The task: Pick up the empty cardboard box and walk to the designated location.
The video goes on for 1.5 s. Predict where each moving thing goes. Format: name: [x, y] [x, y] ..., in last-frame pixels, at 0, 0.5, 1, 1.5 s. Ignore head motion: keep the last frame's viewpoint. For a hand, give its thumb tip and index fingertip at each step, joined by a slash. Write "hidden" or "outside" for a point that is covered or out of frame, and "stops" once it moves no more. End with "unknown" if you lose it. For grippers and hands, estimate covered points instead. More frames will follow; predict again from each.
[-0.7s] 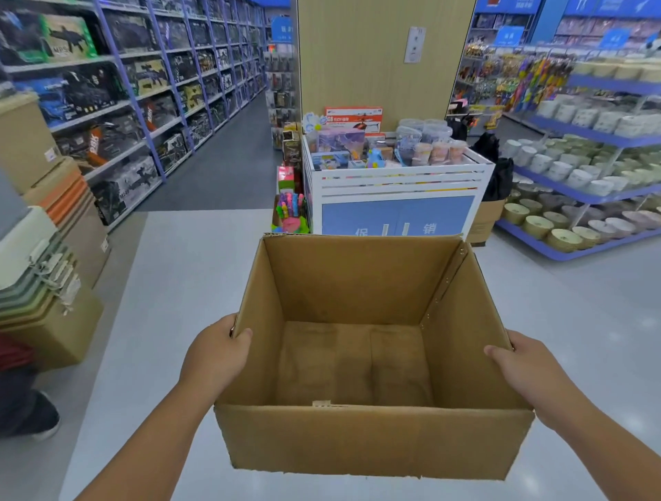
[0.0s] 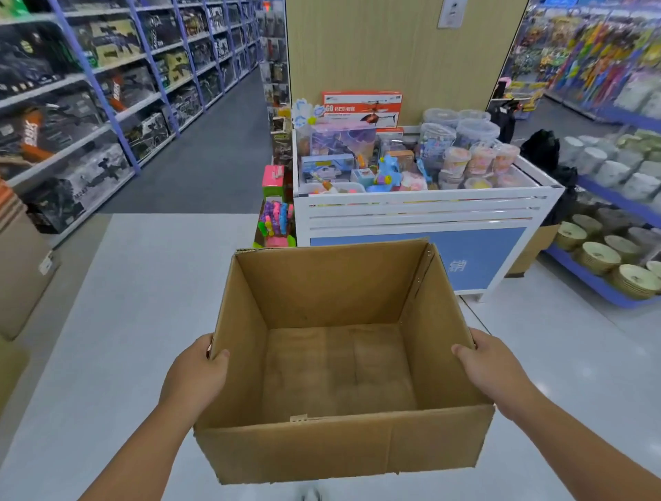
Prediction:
empty brown cardboard box: [341, 362] [342, 265] [344, 291] [343, 306]
left hand: [227, 337]/[227, 334] [281, 262]/[281, 267] [301, 291]/[299, 294] [305, 309]/[303, 313]
right hand: [454, 332]/[444, 330] [402, 262]/[401, 264] [388, 291]/[389, 291] [384, 307]/[384, 306]

